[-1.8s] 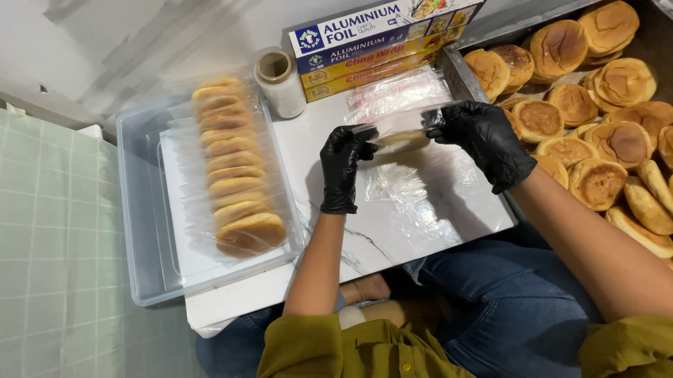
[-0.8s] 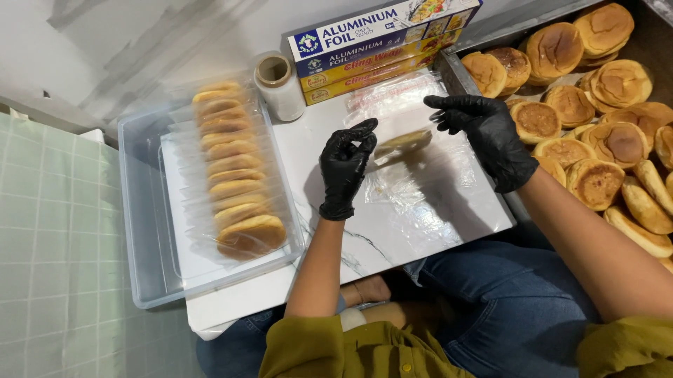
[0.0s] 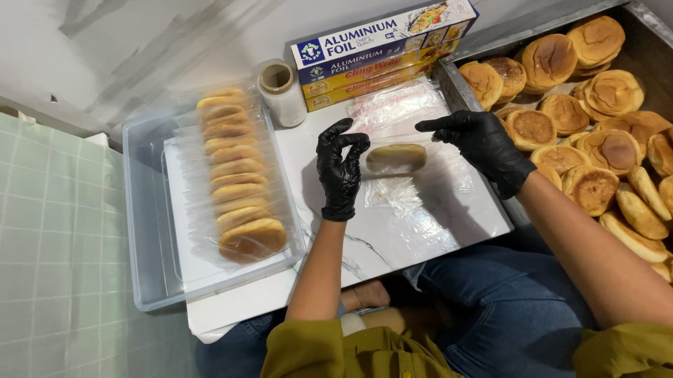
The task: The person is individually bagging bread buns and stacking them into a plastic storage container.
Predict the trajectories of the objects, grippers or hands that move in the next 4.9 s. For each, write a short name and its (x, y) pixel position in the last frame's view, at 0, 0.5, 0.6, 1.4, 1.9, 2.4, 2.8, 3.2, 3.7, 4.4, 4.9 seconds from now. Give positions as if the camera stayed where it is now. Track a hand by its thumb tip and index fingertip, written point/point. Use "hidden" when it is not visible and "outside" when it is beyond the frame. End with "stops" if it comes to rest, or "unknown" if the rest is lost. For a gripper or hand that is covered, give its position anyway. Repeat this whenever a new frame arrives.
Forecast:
bread bun in a clear plastic bag: (396, 158) (395, 160) (401, 164) (418, 165) (415, 164) (413, 165) (413, 165) (419, 181) (420, 174) stops
left hand: (366, 138)/(366, 136) (353, 141)/(352, 139) (356, 141)/(349, 138) (401, 154)/(393, 133) (398, 152)/(390, 132) (397, 152)/(388, 131) (395, 153)/(389, 134) (405, 174)/(398, 152) (391, 156)/(396, 154) (388, 148)/(386, 154) (397, 148)/(379, 127)
right hand: (430, 130)/(423, 118) (418, 130)/(419, 117) (436, 120)/(439, 112) (450, 112)/(448, 118) (450, 107)/(452, 109) (438, 122)/(448, 115) (454, 112)/(454, 108) (418, 181)/(411, 140) (418, 176)/(424, 149) stops

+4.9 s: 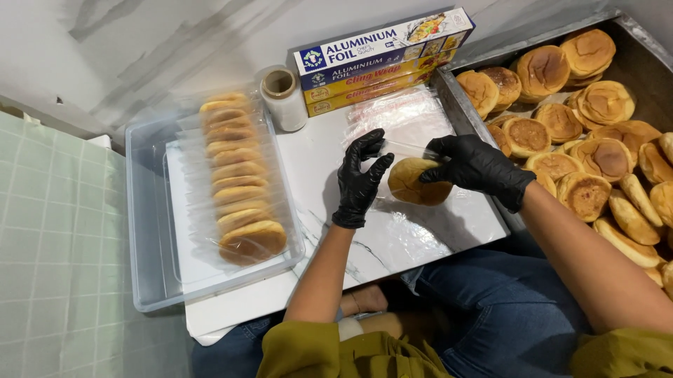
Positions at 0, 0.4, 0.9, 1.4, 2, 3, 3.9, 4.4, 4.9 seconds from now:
bread bun in a clear plastic bag: (419, 180) (420, 184) (412, 155) (402, 167) (391, 163) stops
left hand: (398, 152)/(381, 132) (394, 156)/(398, 160) (416, 125)/(429, 116) (387, 153)/(403, 122) (376, 134)/(380, 127) (376, 135)/(379, 128) (372, 136)/(372, 124) (374, 139)/(372, 128) (378, 140)/(375, 129)
right hand: (418, 177)/(426, 155) (416, 182)/(425, 159) (412, 157)/(425, 145) (418, 159)/(426, 153) (424, 156)/(428, 145) (426, 152)/(431, 146) (433, 157)/(435, 153) (434, 155)/(435, 152) (427, 151)/(430, 146)

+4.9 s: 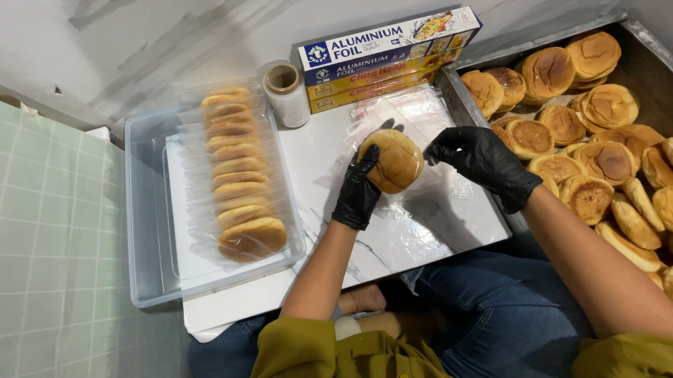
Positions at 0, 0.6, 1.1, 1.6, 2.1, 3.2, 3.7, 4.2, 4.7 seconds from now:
bread bun in a clear plastic bag: (391, 161) (397, 166) (404, 169) (409, 167) (418, 169) (417, 173) (417, 173) (417, 172) (416, 167)
left hand: (380, 138)/(378, 127) (384, 150)/(384, 138) (386, 141)/(405, 129) (384, 147)/(380, 133) (383, 145)/(359, 117) (395, 148)/(389, 145) (402, 152)/(393, 148) (396, 150)/(386, 145) (391, 151)/(385, 151)
right hand: (429, 150)/(432, 145) (413, 167)/(420, 150) (415, 167)/(424, 160) (415, 170)/(428, 151) (430, 175)/(433, 153) (430, 178)/(431, 153) (428, 176)/(428, 150) (429, 176)/(429, 150) (429, 170)/(430, 146)

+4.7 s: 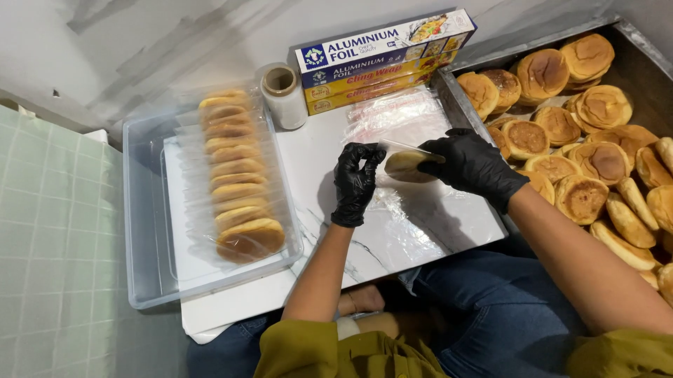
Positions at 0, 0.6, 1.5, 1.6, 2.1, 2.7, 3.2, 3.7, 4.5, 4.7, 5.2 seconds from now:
left hand: (387, 151)/(381, 151) (419, 171)/(402, 140) (398, 176)/(389, 161) (397, 175)/(388, 161) (395, 167)/(384, 151) (386, 157)/(376, 146) (391, 164)/(380, 150) (401, 175)/(392, 160) (391, 161)/(385, 154) (386, 167)/(376, 157) (412, 169)/(378, 127)
right hand: (425, 169)/(426, 146) (415, 178)/(415, 159) (422, 173)/(423, 154) (431, 165)/(433, 148) (453, 136)/(456, 127) (451, 151)/(447, 149) (434, 147)/(446, 108) (415, 177)/(418, 151) (422, 172)/(424, 146) (429, 167)/(433, 142) (415, 175)/(416, 152)

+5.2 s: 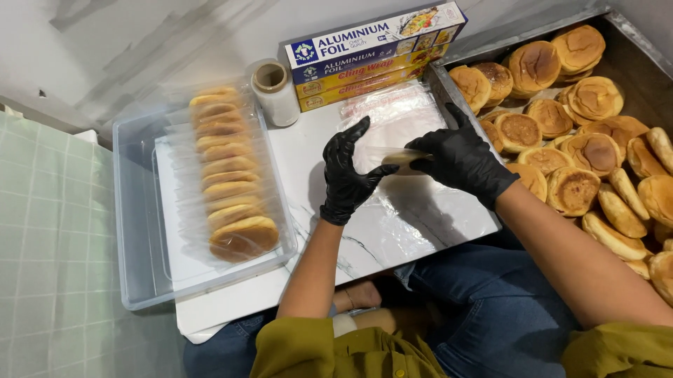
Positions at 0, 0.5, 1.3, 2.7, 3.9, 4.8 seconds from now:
bread bun in a clear plastic bag: (405, 161) (400, 167) (402, 175) (260, 234) (255, 233) (255, 237)
left hand: (405, 163)/(370, 121) (383, 150)/(384, 149) (393, 176)/(401, 141) (246, 237)/(252, 212) (243, 231)/(237, 202) (242, 230)/(248, 222)
right hand: (409, 170)/(409, 146) (412, 172)/(412, 148) (414, 180)/(410, 163) (445, 214)/(428, 202) (441, 231)/(421, 209) (447, 234)/(424, 212)

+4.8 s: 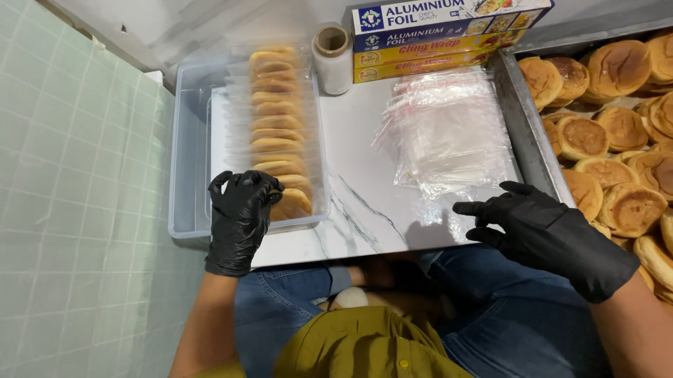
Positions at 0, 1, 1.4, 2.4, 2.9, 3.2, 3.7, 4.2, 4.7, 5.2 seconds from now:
empty clear plastic bag: hidden hidden hidden hidden hidden (460, 138) (460, 131) (460, 121) (450, 138) (448, 135)
right hand: (480, 240)/(459, 213) (471, 237)/(471, 213) (568, 195)/(554, 155) (627, 95)/(644, 83) (618, 87)/(671, 73) (642, 86)/outside (556, 35)/(544, 55) (493, 71)/(486, 57) (451, 86)/(453, 78) (450, 87)/(450, 77)

